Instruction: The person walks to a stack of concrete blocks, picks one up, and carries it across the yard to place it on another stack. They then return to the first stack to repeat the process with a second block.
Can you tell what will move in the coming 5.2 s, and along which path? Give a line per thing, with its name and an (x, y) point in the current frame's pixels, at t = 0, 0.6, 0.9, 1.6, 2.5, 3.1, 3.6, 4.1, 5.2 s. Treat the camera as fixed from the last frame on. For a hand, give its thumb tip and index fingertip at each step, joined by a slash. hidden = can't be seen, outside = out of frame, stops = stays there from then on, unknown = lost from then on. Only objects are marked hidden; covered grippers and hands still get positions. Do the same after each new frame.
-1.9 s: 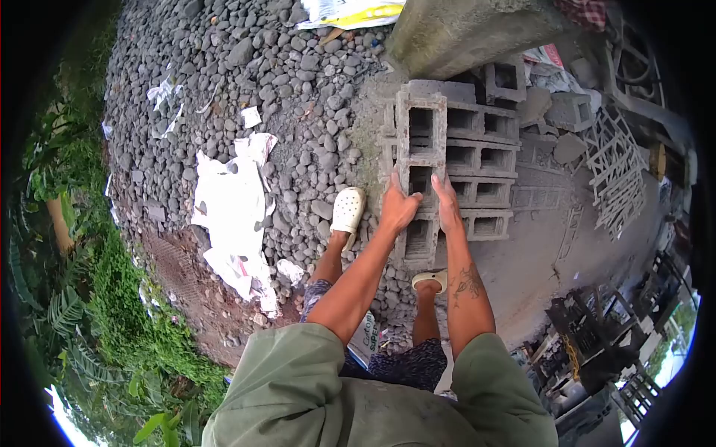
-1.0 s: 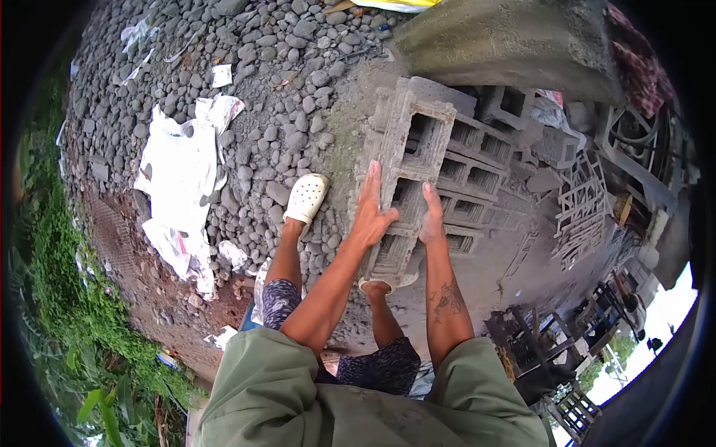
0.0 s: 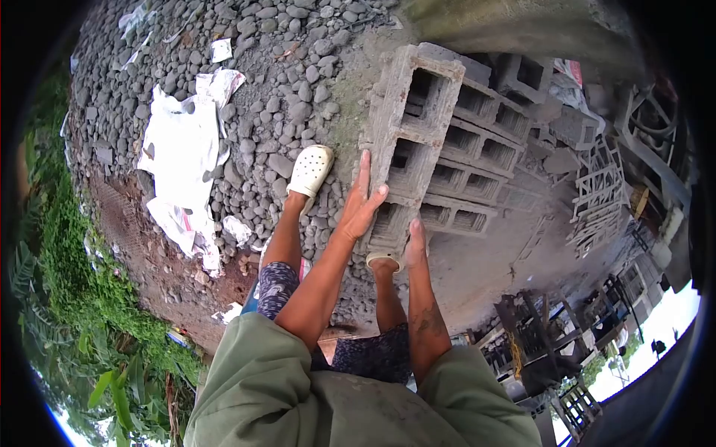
grey three-hole concrete block: (409, 160) (418, 157) (413, 157) (433, 169) (433, 169) (433, 169) hidden hidden hidden
left hand: (387, 188)/(367, 152) (395, 199)/(357, 165) (376, 229)/(355, 197) (367, 252)/(338, 217) (467, 346)/(464, 330) (562, 345)/(554, 337) (581, 293)/(579, 282) (593, 308)/(593, 302) (627, 311)/(627, 306)
right hand: (416, 218)/(407, 198) (395, 224)/(407, 199) (390, 232)/(399, 223) (423, 287)/(434, 276) (467, 388)/(458, 381) (471, 385)/(460, 379) (511, 385)/(508, 377) (528, 364)/(526, 357) (586, 327)/(585, 323)

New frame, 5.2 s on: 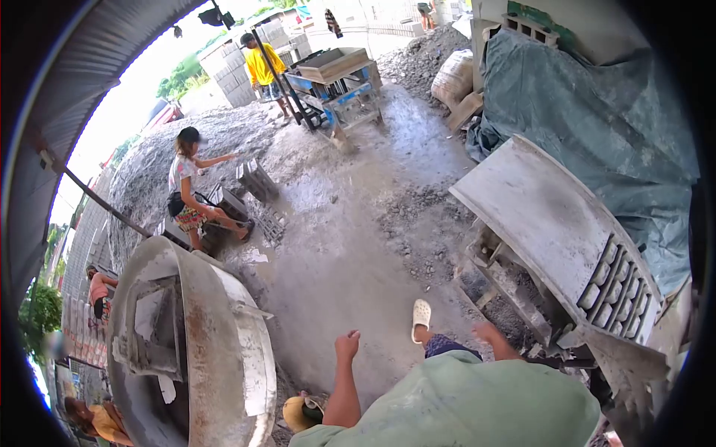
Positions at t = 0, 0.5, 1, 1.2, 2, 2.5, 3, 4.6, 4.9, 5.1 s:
left hand: (358, 332)/(356, 332) (333, 286)/(329, 291) (336, 164)/(335, 168) (352, 118)/(351, 122) (407, 69)/(407, 72) (388, 58)/(390, 60) (381, 58)/(382, 60) (345, 47)/(346, 48) stops
right hand: (471, 324)/(469, 329) (402, 177)/(403, 184) (438, 179)/(437, 184) (434, 180)/(433, 187) (441, 74)/(440, 78) (442, 69)/(443, 72) (407, 39)/(408, 43) (389, 51)/(390, 52) (396, 49)/(396, 50) (385, 43)/(386, 43)

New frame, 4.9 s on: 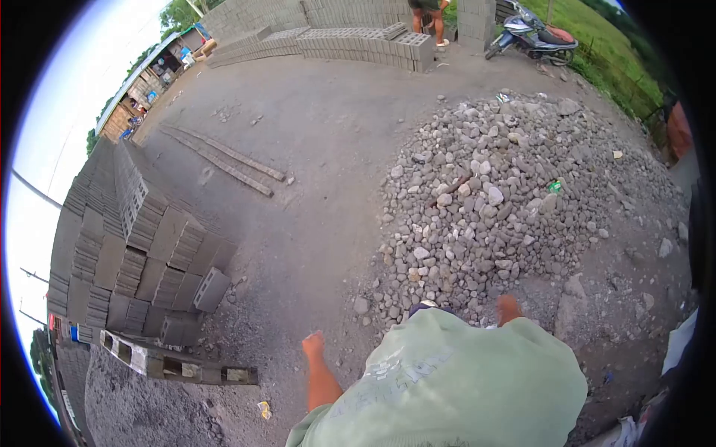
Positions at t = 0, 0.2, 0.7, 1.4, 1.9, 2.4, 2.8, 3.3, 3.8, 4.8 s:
left hand: (319, 330)/(322, 334) (319, 305)/(319, 311) (294, 177)/(292, 181) (318, 117)/(316, 122) (357, 53)/(356, 56) (373, 52)/(370, 55) (390, 37)/(388, 39) (395, 41)/(391, 43) (391, 33)/(389, 36) (389, 36)/(388, 39)
right hand: (497, 296)/(497, 303) (446, 238)/(447, 235) (397, 193)/(400, 193) (378, 64)/(379, 71) (411, 80)/(408, 84) (434, 47)/(432, 51) (445, 31)/(444, 35) (455, 45)/(453, 48) (448, 33)/(449, 36) (403, 30)/(406, 30)

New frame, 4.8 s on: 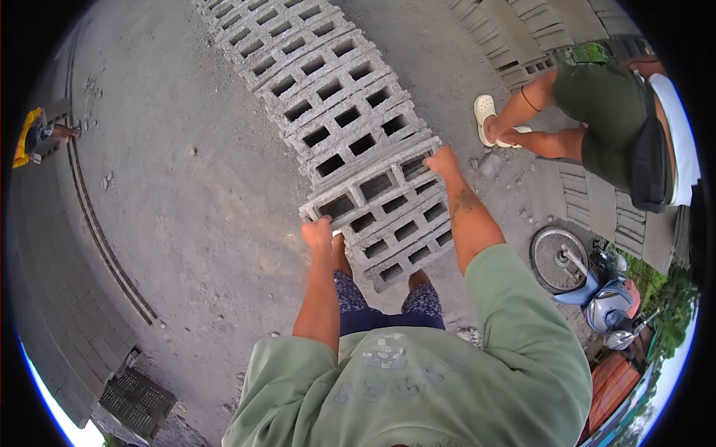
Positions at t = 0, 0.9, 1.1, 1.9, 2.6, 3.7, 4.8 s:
bundle of thin ladder-shaped concrete block pieces: (375, 186) (375, 187) (366, 175) (356, 191) (348, 191) (338, 220) (366, 301)
left hand: (328, 216)/(319, 217) (324, 219)/(321, 222) (307, 199)/(303, 201) (301, 220)/(304, 215) (299, 219)/(298, 213) (295, 269)/(294, 255) (299, 338)/(292, 316)
right hand: (424, 164)/(435, 156) (426, 164)/(438, 161) (422, 168)/(436, 165) (405, 164)/(417, 158) (393, 166)/(424, 152) (375, 186)/(399, 165) (434, 284)/(449, 254)

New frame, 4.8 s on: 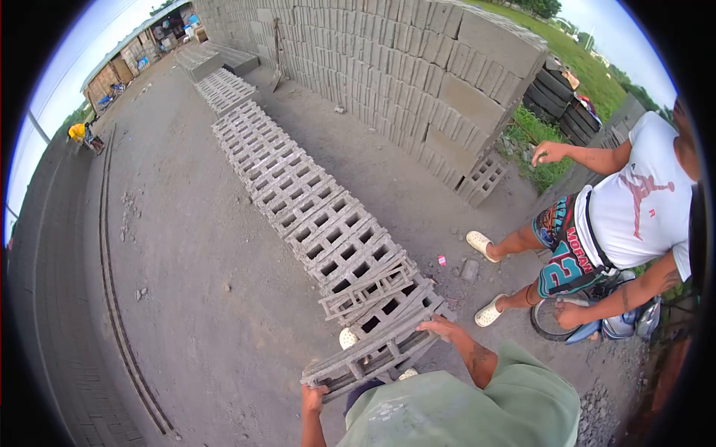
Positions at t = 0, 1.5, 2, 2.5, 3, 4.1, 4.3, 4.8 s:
bundle of thin ladder-shaped concrete block pieces: (375, 354) outside hidden hidden hidden hidden hidden hidden
left hand: (326, 389)/(321, 373) outside unknown
right hand: (419, 329)/(431, 317) outside unknown

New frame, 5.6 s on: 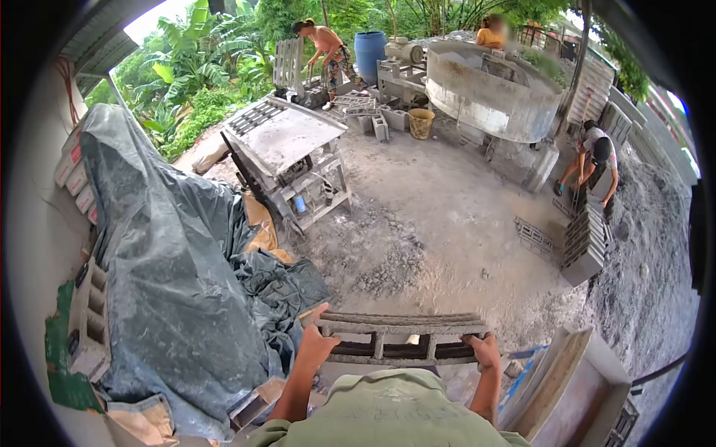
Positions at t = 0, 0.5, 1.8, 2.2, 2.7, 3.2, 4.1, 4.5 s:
bundle of thin ladder-shaped concrete block pieces: (401, 339) (439, 188) (364, 71) (343, 62) (318, 58) (290, 65) (280, 80) (290, 98)
left hand: (339, 336)/(327, 306) (393, 188)/(382, 171) (345, 73)/(337, 72) (325, 64)/(319, 64) (304, 61)/(296, 62) (277, 68)/(272, 69) (271, 79)/(273, 80) (285, 96)/(286, 98)
right hand: (465, 337)/(469, 333) (482, 188)/(485, 192) (385, 68)/(383, 68) (360, 58)/(360, 59) (330, 54)/(330, 54) (305, 61)/(307, 62) (288, 79)/(291, 81) (295, 97)/(298, 100)

